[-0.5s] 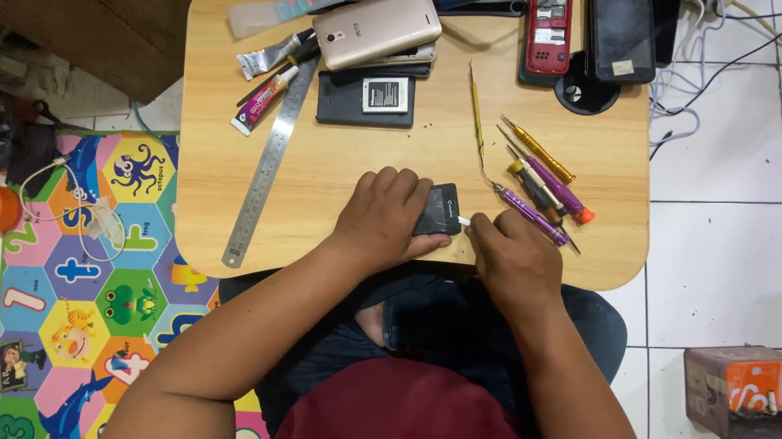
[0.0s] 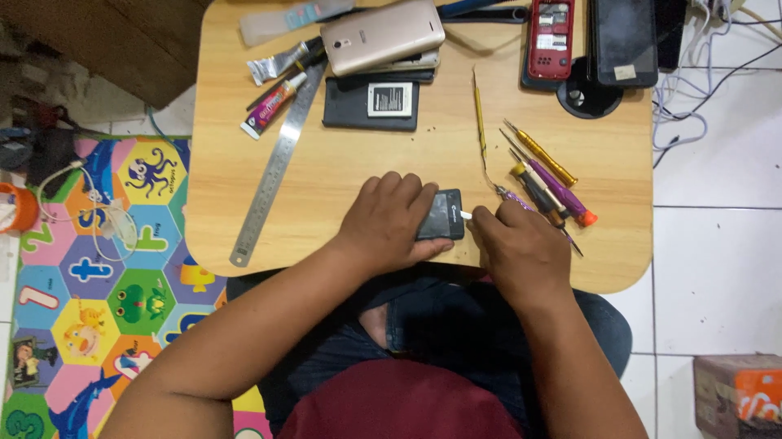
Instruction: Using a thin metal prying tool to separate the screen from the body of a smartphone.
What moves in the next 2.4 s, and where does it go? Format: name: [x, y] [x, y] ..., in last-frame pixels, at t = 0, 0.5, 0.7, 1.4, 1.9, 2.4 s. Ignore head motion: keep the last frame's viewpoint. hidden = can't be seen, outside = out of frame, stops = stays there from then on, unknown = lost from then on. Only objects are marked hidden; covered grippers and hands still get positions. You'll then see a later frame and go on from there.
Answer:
thin flat metal prying tool: [467, 216] [464, 212] [466, 206] [462, 199] [465, 210] [467, 206]

